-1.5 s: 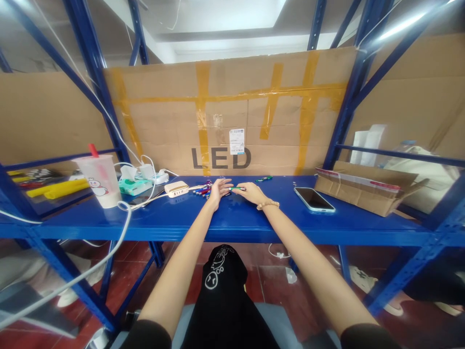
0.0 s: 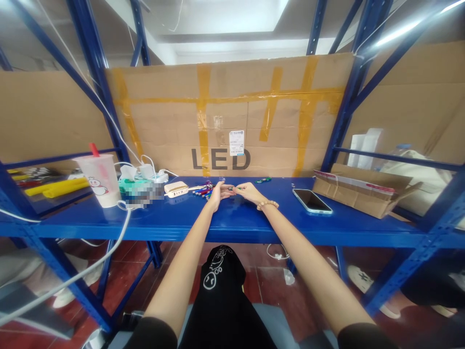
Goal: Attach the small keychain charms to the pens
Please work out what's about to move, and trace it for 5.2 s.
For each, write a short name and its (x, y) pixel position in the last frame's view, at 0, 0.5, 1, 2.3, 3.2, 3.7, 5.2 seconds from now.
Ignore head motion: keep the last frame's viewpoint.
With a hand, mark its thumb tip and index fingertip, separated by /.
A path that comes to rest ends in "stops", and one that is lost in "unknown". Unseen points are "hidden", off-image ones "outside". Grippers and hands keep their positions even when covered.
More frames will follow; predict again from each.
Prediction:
green pen: (235, 190) (231, 183) (231, 181) (230, 188) stops
left hand: (224, 181)/(235, 187) (226, 178)/(229, 182) (226, 177)/(228, 182) (228, 183)/(229, 189) (226, 184)/(228, 184) (228, 183)/(228, 188) (224, 181)/(224, 189)
right hand: (231, 188)/(235, 196) (232, 187)/(231, 182) (238, 178)/(234, 179) (230, 191)/(227, 191) (230, 189)/(229, 189) (232, 186)/(230, 185) (229, 190)/(227, 189)

